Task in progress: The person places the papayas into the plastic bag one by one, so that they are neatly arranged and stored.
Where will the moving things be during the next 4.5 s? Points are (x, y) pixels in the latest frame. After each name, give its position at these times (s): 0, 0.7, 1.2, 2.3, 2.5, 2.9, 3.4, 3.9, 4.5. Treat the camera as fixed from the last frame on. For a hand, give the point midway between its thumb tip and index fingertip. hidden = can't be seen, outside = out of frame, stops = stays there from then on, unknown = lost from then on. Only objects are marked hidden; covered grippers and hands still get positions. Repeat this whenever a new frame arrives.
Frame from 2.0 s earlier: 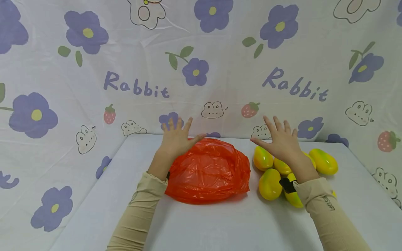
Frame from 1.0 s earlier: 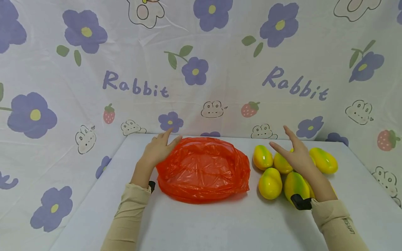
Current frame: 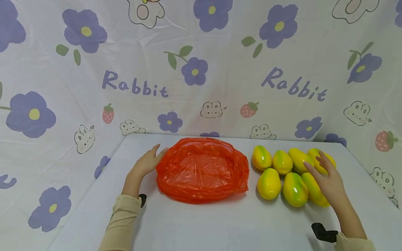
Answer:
yellow-green papaya: (315, 190) (315, 190) (317, 189) (317, 189) (318, 188) (322, 183) (319, 181) (312, 173) (297, 163)
left hand: (170, 145) (171, 149) (171, 151) (167, 155) stops
right hand: (306, 154) (315, 171) (314, 174) (316, 174) (318, 173) (322, 170) (319, 168) (313, 163) (299, 153)

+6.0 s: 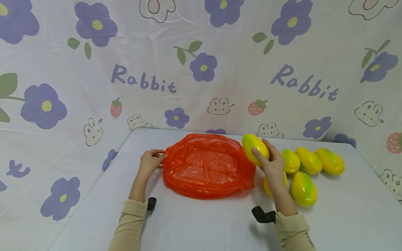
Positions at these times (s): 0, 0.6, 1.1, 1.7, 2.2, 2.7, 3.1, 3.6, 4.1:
yellow-green papaya: (256, 150) (233, 149) (218, 150) (204, 153) (195, 156) (187, 160) (183, 162) (182, 164) (182, 166)
right hand: (257, 141) (235, 141) (221, 143) (208, 145) (199, 147) (193, 150) (189, 153) (189, 155) (188, 157)

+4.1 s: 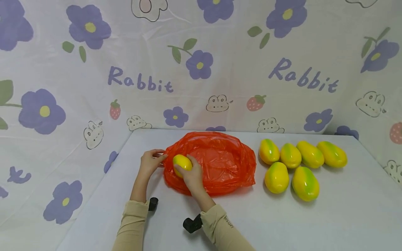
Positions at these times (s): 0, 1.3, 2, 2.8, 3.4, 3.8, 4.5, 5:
right hand: (187, 156) (188, 157) (194, 153) (211, 149) (230, 147) (240, 147) (260, 148) (284, 149)

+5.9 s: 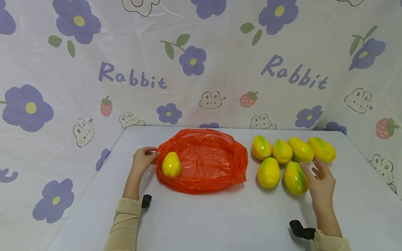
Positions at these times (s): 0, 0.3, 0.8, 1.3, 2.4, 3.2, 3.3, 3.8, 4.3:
yellow-green papaya: (295, 178) (295, 178) (295, 179) (293, 177) (296, 172) (285, 157) (283, 156) (264, 149) (253, 148)
right hand: (304, 157) (302, 160) (298, 161) (292, 160) (295, 155) (286, 142) (284, 140) (265, 134) (254, 133)

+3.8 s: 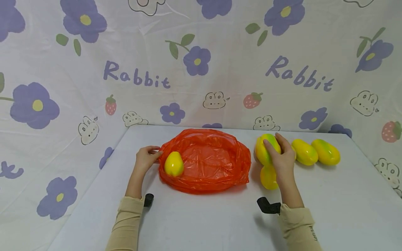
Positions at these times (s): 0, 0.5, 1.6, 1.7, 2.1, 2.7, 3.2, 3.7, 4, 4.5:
yellow-green papaya: (268, 150) (257, 149) (236, 150) (234, 150) (225, 151) (214, 155) (204, 159) (198, 162) (196, 163) (194, 166)
right hand: (269, 135) (258, 134) (237, 136) (235, 136) (226, 137) (215, 140) (206, 144) (200, 146) (197, 148) (196, 150)

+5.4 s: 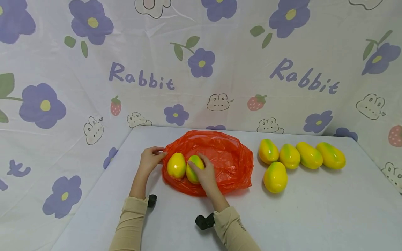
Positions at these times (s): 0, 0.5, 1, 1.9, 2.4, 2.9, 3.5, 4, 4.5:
right hand: (198, 154) (199, 153) (201, 151) (214, 145) (225, 143) (236, 143) (251, 144) (262, 146) (277, 149)

